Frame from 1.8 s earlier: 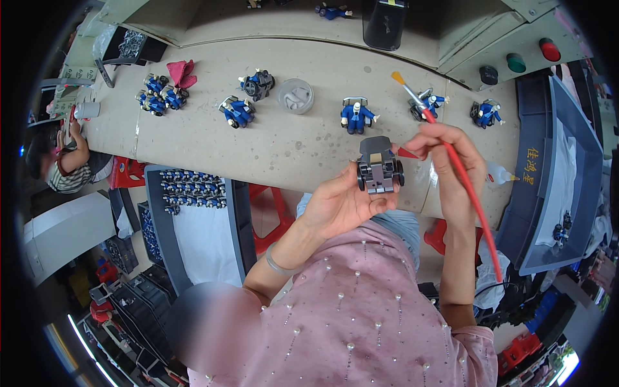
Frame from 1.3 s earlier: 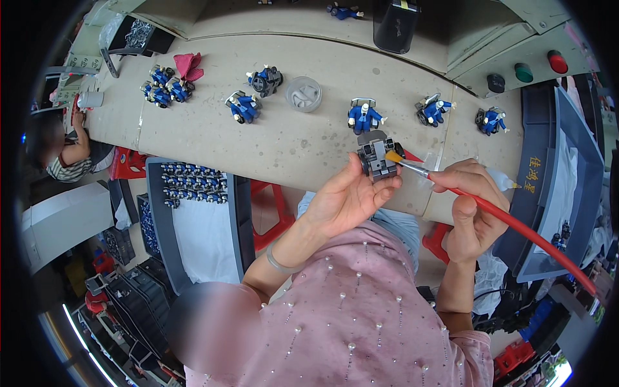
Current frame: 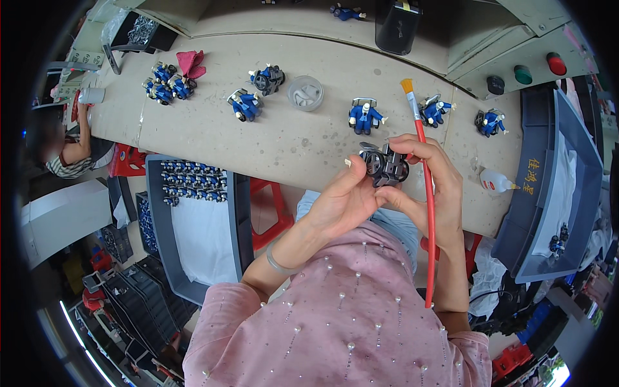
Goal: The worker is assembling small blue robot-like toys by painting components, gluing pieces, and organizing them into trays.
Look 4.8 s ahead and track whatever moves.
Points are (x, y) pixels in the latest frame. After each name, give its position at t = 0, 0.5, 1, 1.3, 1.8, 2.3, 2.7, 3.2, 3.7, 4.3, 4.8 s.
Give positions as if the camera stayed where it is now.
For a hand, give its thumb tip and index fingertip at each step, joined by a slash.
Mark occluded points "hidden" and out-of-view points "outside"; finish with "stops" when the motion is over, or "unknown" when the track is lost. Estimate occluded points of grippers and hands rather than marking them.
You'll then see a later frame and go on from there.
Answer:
red-handled paintbrush: (428, 184) (424, 178) (460, 180) (518, 186) (589, 237) hidden hidden hidden hidden (524, 258) (576, 292)
blue wheelchair figure toy: (384, 164) (375, 152) (368, 148) (342, 148) (285, 147) (224, 169) (182, 218) (182, 205) hidden hidden hidden
left hand: (346, 152)/(391, 153) (376, 171)/(369, 137) (365, 165)/(357, 130) (338, 170)/(321, 132) (281, 170)/(257, 142) (227, 181)/(196, 176) (187, 215)/(176, 220) (190, 205)/(178, 206) (172, 206)/(158, 210) (161, 177)/(147, 186) (314, 171)/(269, 131)
right hand: (387, 191)/(399, 147) (386, 181)/(401, 146) (409, 179)/(427, 143) (492, 186)/(503, 157) (598, 202)/(602, 189) (578, 135)/(577, 122) (556, 125)/(554, 113) (553, 146)/(551, 134) (549, 219)/(544, 231) (514, 253)/(524, 241) (564, 270)/(576, 279)

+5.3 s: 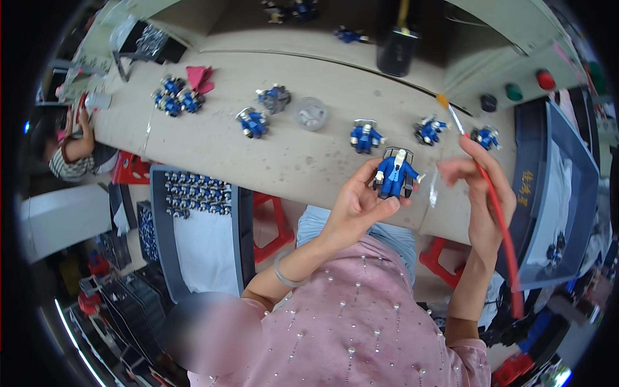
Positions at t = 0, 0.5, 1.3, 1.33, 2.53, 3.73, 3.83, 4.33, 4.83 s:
red-handled paintbrush: (493, 196) (473, 214) (447, 201) (448, 201) (489, 212) (445, 202) (446, 202) (440, 202) (438, 204)
blue wheelchair figure toy: (395, 174) (377, 166) (387, 177) (387, 177) (380, 176) (382, 182) (382, 182) (380, 186) (381, 190)
left hand: (405, 202)/(401, 159) (389, 190)/(374, 150) (394, 203)/(393, 166) (394, 203)/(392, 165) (383, 194)/(379, 155) (393, 199)/(383, 156) (392, 198)/(383, 156) (389, 199)/(381, 164) (384, 201)/(384, 177)
right hand: (482, 179)/(462, 143) (429, 188)/(424, 171) (408, 178)/(422, 177) (409, 178)/(424, 177) (463, 199)/(448, 193) (405, 193)/(414, 180) (405, 192)/(415, 181) (400, 198)/(409, 185) (400, 201)/(410, 189)

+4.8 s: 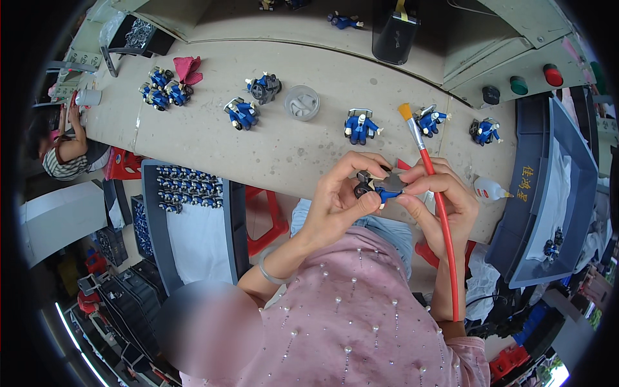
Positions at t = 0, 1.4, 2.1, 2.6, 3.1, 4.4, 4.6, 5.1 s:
red-handled paintbrush: (440, 203) (419, 199) (425, 195) (415, 200) (410, 208) (575, 263) (558, 246) hidden
blue wheelchair figure toy: (379, 187) (369, 181) (360, 177) (359, 182) (357, 183) (316, 161) (309, 162) (182, 224)
left hand: (383, 198)/(383, 173) (361, 182)/(361, 179) (368, 192)/(338, 156) (381, 214)/(327, 145) (357, 201)/(359, 158) (333, 183)/(320, 126) (324, 183)/(312, 128) (193, 224)/(172, 220)
right hand: (399, 199)/(410, 187) (384, 194)/(393, 190) (384, 186)/(396, 173) (378, 185)/(383, 177) (359, 199)/(384, 168) (585, 224)/(585, 214) (564, 222)/(566, 221) (559, 219)/(560, 220)

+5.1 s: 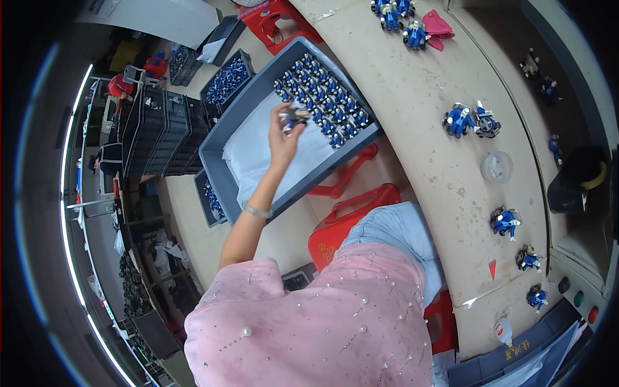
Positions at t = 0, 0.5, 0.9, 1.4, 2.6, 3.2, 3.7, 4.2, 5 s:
red-handled paintbrush: hidden hidden hidden hidden (498, 385) (532, 339) (519, 356) (526, 362) (534, 332)
blue wheelchair figure toy: (293, 118) (291, 110) (288, 108) hidden hidden (319, 115) stops
blue wheelchair figure toy: hidden hidden hidden hidden (516, 356) (522, 271) (514, 264) (511, 269) (501, 281)
left hand: (304, 129)/(290, 107) (294, 115)/(285, 102) (294, 113)/(282, 105) (386, 104)/(385, 92) (474, 352)/(525, 329) (501, 288)/(518, 256) (493, 281)/(509, 246) (486, 285)/(510, 252) (477, 291)/(507, 269)
right hand: outside outside (526, 363)/(528, 361) outside (495, 364)/(508, 373) (538, 321)/(545, 292) (515, 330)/(515, 310) (515, 330)/(516, 313) (539, 322)/(537, 304)

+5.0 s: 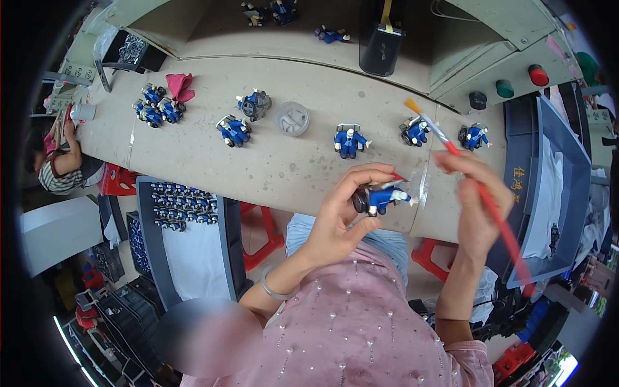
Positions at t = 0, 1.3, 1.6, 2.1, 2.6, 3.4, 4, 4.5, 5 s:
red-handled paintbrush: (482, 191) (452, 204) (480, 193) (478, 202) (451, 210) (478, 209) (530, 227) (509, 226) hidden
blue wheelchair figure toy: (381, 197) (392, 197) (384, 189) (378, 186) (379, 193) (377, 190) (359, 187) (353, 194) (235, 192)
left hand: (384, 221)/(386, 176) (355, 186)/(389, 190) (359, 188)/(388, 181) (351, 181)/(386, 173) (355, 179)/(399, 181) (351, 179)/(387, 169) (368, 205)/(347, 161) (369, 212)/(355, 170) (251, 200)/(222, 180)
right hand: (472, 178)/(451, 165) (409, 189)/(410, 172) (458, 173)/(439, 160) (467, 189)/(451, 177) (422, 182)/(411, 171) (460, 187)/(450, 174) (515, 191)/(513, 181) (498, 195)/(498, 185) (563, 203)/(563, 196)

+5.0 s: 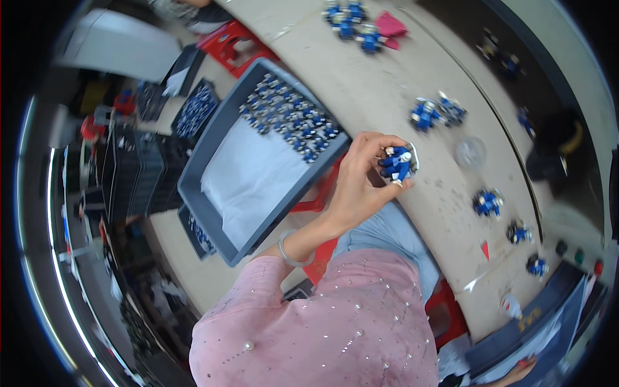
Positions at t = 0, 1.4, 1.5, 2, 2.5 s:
red-handled paintbrush: hidden (523, 366) (528, 364) (510, 373) (505, 371)
left hand: (401, 180)/(398, 145) (265, 138)/(248, 135) (258, 130)/(241, 127) (243, 113)/(218, 110) (261, 89)/(241, 86)
right hand: (537, 358)/(540, 354) (530, 361)/(525, 360) (532, 363)/(526, 363) (511, 371)/(507, 380) (504, 370)/(505, 377)

